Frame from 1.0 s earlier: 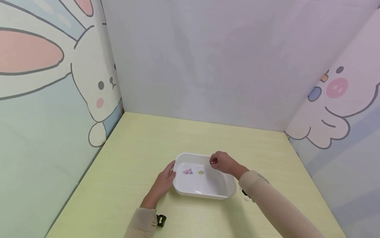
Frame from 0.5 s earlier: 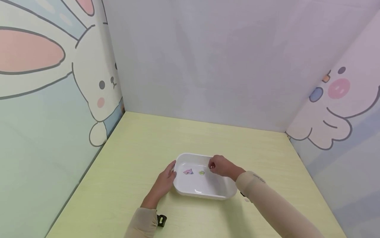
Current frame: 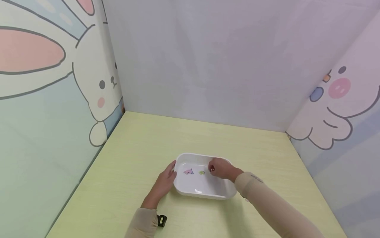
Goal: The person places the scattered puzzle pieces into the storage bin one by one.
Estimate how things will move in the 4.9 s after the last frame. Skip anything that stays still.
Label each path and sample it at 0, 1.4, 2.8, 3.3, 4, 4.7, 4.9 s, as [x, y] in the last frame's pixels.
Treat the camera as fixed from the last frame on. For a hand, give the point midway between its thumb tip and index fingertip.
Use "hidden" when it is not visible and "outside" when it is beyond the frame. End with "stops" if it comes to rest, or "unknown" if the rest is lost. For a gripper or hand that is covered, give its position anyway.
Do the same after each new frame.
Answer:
right hand: [211, 175] [212, 177] [214, 165] [220, 160] [231, 160] [244, 165] [246, 168]

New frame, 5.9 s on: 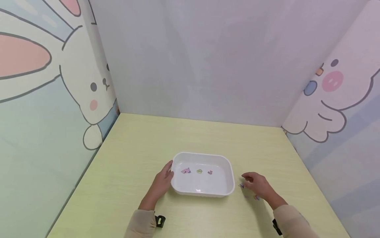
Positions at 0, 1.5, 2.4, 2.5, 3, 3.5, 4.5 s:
triangular purple puzzle piece: [242, 186] [241, 185] [241, 182] [241, 182] [241, 181] [239, 172] [212, 164]
right hand: [245, 183] [241, 188] [241, 188] [241, 187] [242, 183] [240, 171] [212, 162]

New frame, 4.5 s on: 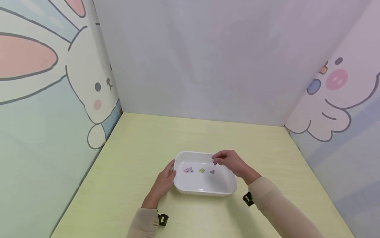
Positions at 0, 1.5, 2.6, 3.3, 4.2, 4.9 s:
triangular purple puzzle piece: [215, 163] [189, 175] [188, 182] stops
right hand: [214, 161] [187, 176] [186, 185] [186, 182] [194, 165] [242, 153]

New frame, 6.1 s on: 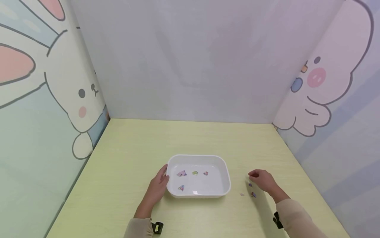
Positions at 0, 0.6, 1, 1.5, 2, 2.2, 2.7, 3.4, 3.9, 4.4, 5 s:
small rounded purple puzzle piece: [250, 185] [250, 185] [250, 185] [250, 185] [250, 185] [250, 184] [250, 182] [248, 175] [244, 167] [237, 164] [219, 160]
right hand: [252, 179] [252, 186] [252, 187] [252, 189] [252, 188] [252, 187] [252, 185] [248, 178] [244, 170] [237, 166] [219, 162]

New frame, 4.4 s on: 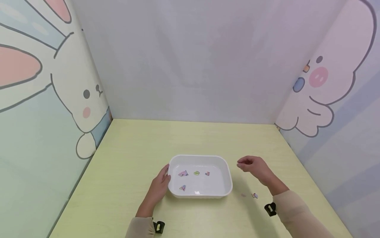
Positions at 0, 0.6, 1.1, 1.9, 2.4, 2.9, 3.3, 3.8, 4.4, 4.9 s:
small rounded purple puzzle piece: [239, 164] [221, 160] [205, 162] [196, 171] [194, 176] hidden hidden hidden hidden hidden
right hand: [239, 166] [221, 162] [204, 164] [196, 174] [195, 179] [192, 181] [192, 181] [191, 181] [192, 182] [194, 188]

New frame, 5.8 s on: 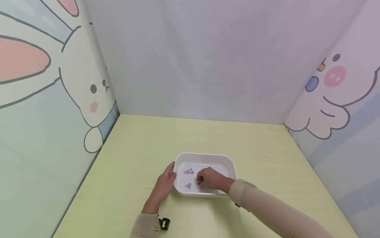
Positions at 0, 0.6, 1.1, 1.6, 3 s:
right hand: [199, 187] [203, 168] [224, 155] [243, 156] [264, 190]

